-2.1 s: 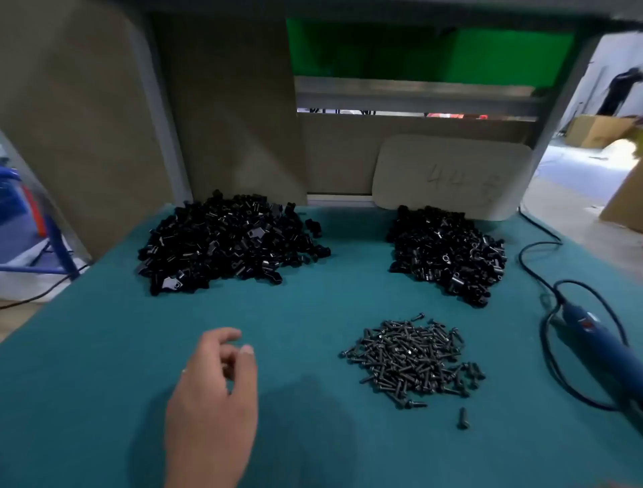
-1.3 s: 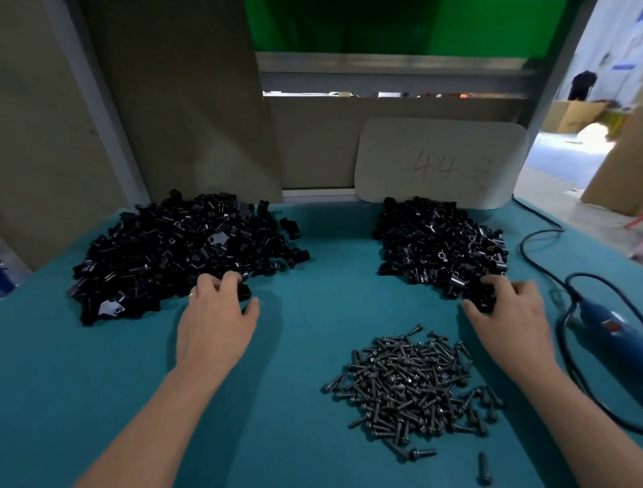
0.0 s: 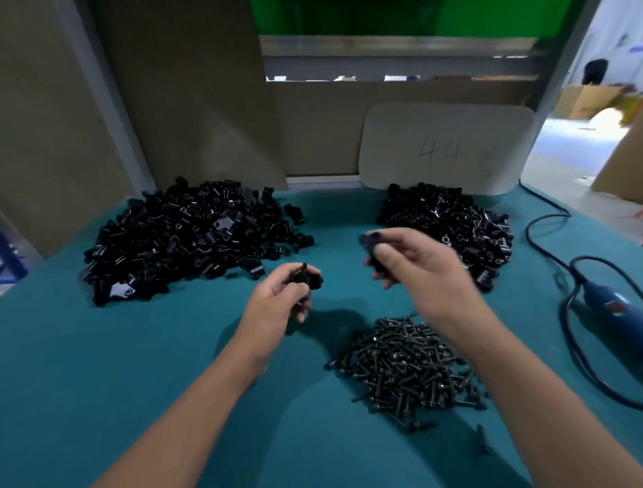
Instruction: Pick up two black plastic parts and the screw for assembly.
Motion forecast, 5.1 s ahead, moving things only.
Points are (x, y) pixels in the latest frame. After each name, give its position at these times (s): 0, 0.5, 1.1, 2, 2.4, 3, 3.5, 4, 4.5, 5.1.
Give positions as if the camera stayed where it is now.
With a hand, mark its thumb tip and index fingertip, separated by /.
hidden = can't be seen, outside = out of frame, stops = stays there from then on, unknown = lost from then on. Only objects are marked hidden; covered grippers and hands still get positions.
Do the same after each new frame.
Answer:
black plastic clamp body: (303, 280) (318, 298) (316, 305) (296, 317) (297, 321) (272, 319) (268, 312) (290, 325) (302, 319) (303, 316)
black plastic clamp cap: (375, 252) (335, 298) (331, 303) (322, 311) (320, 317) (292, 316) (288, 309) (307, 324) (318, 316) (319, 316)
dark metal screw: hidden hidden hidden hidden hidden hidden (388, 321) (367, 282) (344, 294) (333, 302)
left hand: (306, 286)/(320, 279) (327, 305)/(340, 282) (325, 311)/(328, 294) (322, 324)/(316, 299) (325, 327)/(317, 300) (301, 322)/(296, 305) (296, 317)/(289, 295) (309, 334)/(305, 311) (318, 326)/(313, 299) (319, 325)/(315, 297)
right hand: (381, 254)/(371, 242) (345, 292)/(336, 294) (343, 299)/(330, 290) (327, 331)/(333, 309) (328, 337)/(331, 313) (387, 310)/(382, 302) (385, 321)/(385, 317) (384, 282)/(372, 273) (361, 296)/(354, 284) (347, 306)/(341, 294)

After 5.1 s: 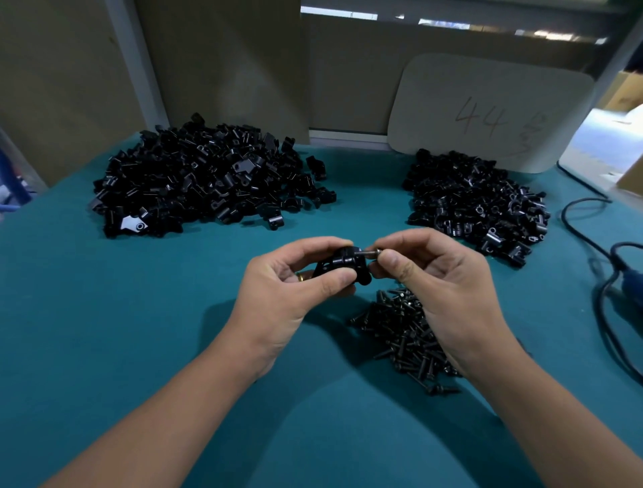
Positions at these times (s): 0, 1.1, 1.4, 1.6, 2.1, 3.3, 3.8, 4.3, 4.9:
black plastic clamp body: (333, 266) (326, 268) (325, 269) (326, 271) (323, 275) (302, 249) (327, 257) (329, 268) (334, 267)
black plastic clamp cap: (356, 264) (348, 264) (348, 265) (349, 267) (350, 265) (321, 249) (339, 253) (343, 260) (349, 261)
dark metal screw: (369, 253) (360, 262) (360, 264) (360, 266) (360, 269) (316, 229) (333, 228) (342, 236) (348, 240)
dark metal screw: hidden hidden hidden hidden hidden (448, 282) (389, 242) (367, 265) (361, 261)
left hand: (350, 276)/(347, 247) (348, 281)/(341, 253) (350, 284)/(342, 252) (351, 287)/(345, 255) (346, 284)/(345, 250) (317, 248)/(321, 239) (328, 258)/(347, 242) (334, 265)/(349, 255) (341, 265)/(351, 258)
right hand: (384, 258)/(379, 244) (366, 270)/(364, 261) (364, 272)/(363, 261) (367, 264)/(368, 274) (364, 269)/(379, 303) (440, 281)/(441, 281) (399, 244)/(392, 241) (376, 256)/(380, 240) (371, 262)/(375, 248)

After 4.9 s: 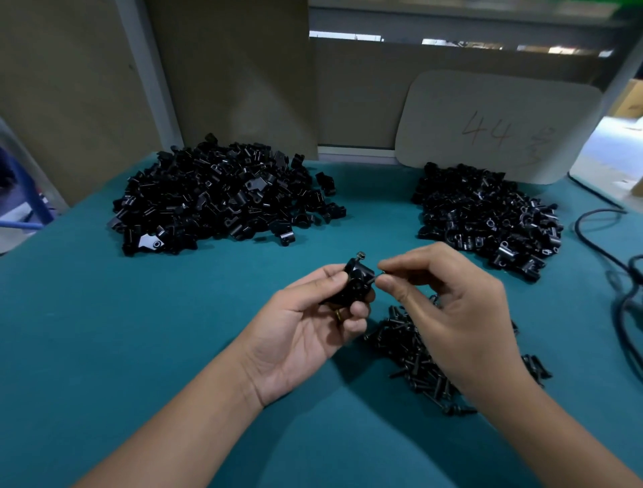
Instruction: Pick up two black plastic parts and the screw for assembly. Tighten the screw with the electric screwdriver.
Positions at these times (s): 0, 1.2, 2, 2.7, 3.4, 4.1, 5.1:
black plastic clamp body: (347, 285) (338, 288) (331, 285) (399, 298) (428, 339) (355, 308) (378, 328)
black plastic clamp cap: (362, 279) (368, 283) (365, 275) (429, 287) (465, 337) (386, 306) (399, 323)
dark metal screw: (360, 258) (368, 264) (358, 255) (430, 270) (468, 315) (383, 284) (404, 310)
dark metal screw: (374, 279) (378, 292) (376, 284) hidden hidden (399, 320) hidden
blue corded electric screwdriver: outside outside outside outside outside (605, 259) (531, 289)
left hand: (353, 283)/(363, 276) (362, 298)/(364, 268) (360, 293)/(356, 260) (440, 313)/(424, 277) (474, 364)/(443, 313) (382, 321)/(374, 291) (420, 336)/(412, 317)
right hand: (384, 279)/(387, 266) (382, 279)/(397, 315) (383, 279)/(386, 302) (448, 271)/(459, 320) outside (628, 191)/(619, 210) (557, 239)/(549, 258)

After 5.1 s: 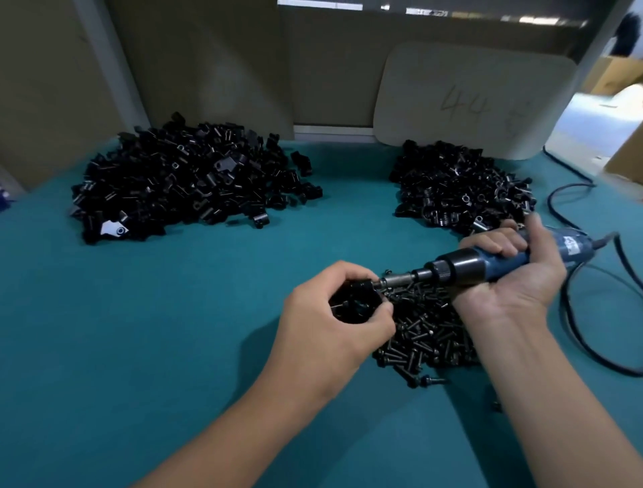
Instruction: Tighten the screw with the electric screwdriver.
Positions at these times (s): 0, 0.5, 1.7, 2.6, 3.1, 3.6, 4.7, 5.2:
black plastic clamp body: (349, 304) (343, 303) (346, 305) (337, 305) (316, 299) (342, 284) (353, 301) (351, 305)
black plastic clamp cap: (370, 298) (363, 297) (364, 298) (345, 292) (335, 289) (380, 277) (381, 289) (379, 294)
dark metal screw: (375, 285) (368, 287) (367, 289) (347, 281) (337, 276) (378, 265) (381, 278) (379, 281)
dark metal screw: hidden hidden hidden hidden (343, 295) (391, 285) (395, 289) (391, 293)
blue corded electric screwdriver: (499, 260) (508, 252) (499, 259) (495, 260) (538, 251) (518, 252) (519, 253) (511, 257)
left hand: (390, 310)/(382, 291) (391, 299)/(381, 286) (387, 301)/(380, 293) (371, 291)/(372, 308) (331, 263)/(353, 276) (386, 298)/(374, 266) (397, 304)/(395, 304) (400, 313)/(385, 285)
right hand: (526, 209)/(517, 227) (535, 197)/(526, 217) (517, 204)/(515, 229) (511, 205)/(510, 224) (582, 188)/(561, 205) (554, 191)/(536, 211) (556, 195)/(537, 215) (546, 197)/(530, 219)

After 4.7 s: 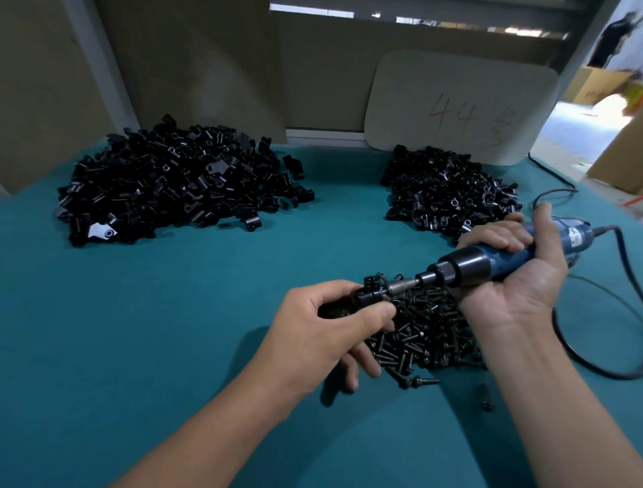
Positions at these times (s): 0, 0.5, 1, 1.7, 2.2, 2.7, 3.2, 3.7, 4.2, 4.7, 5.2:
black plastic clamp body: (344, 305) (343, 308) (344, 312) (344, 311) (344, 313) (345, 313) (339, 305) (302, 294) (316, 288) (304, 285) (314, 285)
black plastic clamp cap: (372, 293) (369, 298) (369, 299) (368, 297) (365, 299) (366, 300) (341, 289) (318, 279) (338, 274) (322, 271) (328, 273)
dark metal screw: (372, 282) (370, 285) (368, 287) (367, 285) (364, 288) (364, 290) (355, 281) (346, 273) (338, 264) (316, 261) (323, 265)
dark metal screw: (385, 292) (381, 297) (381, 296) (379, 295) (375, 296) (376, 297) (367, 291) (358, 285) (349, 280) (333, 278) (339, 282)
blue corded electric screwdriver: (504, 257) (496, 261) (494, 260) (491, 262) (493, 261) (497, 258) (506, 255) (563, 243) (556, 244) (562, 266) (576, 266)
left hand: (387, 307)/(385, 307) (390, 316)/(376, 289) (395, 313)/(382, 301) (393, 316)/(378, 304) (390, 315)/(375, 313) (392, 317)/(374, 317) (379, 290)/(352, 324) (317, 259)/(316, 288) (357, 287)/(331, 284) (342, 282)/(313, 273) (348, 290)/(319, 279)
right hand: (538, 200)/(520, 220) (529, 202)/(514, 223) (524, 202)/(510, 224) (525, 202)/(509, 225) (526, 201)/(509, 221) (531, 197)/(513, 218) (539, 194)/(519, 215) (618, 189)/(563, 200) (560, 226)/(539, 235) (550, 240)/(584, 273) (546, 253)/(606, 278)

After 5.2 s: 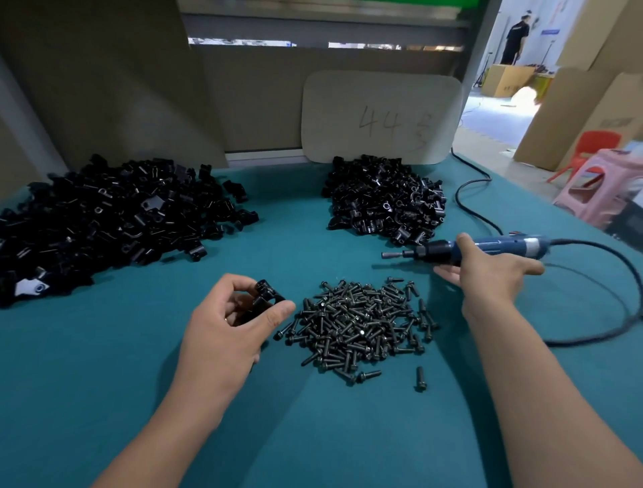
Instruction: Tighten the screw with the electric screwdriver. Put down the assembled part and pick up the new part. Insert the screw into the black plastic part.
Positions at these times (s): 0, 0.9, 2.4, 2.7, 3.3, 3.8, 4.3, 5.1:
black plastic clamp body: (256, 305) (247, 312) hidden outside stops
black plastic clamp cap: (269, 292) (266, 298) hidden hidden hidden (9, 357) stops
black plastic clamp body: (31, 287) (31, 287) (31, 287) (31, 287) (51, 243) (244, 326) (201, 303) (190, 289)
black plastic clamp body: hidden hidden hidden hidden (77, 316) (87, 345) stops
black plastic clamp cap: hidden hidden hidden hidden hidden (405, 231) (400, 244) (370, 222)
right hand: (464, 241)/(513, 254) (443, 255)/(443, 261) unknown

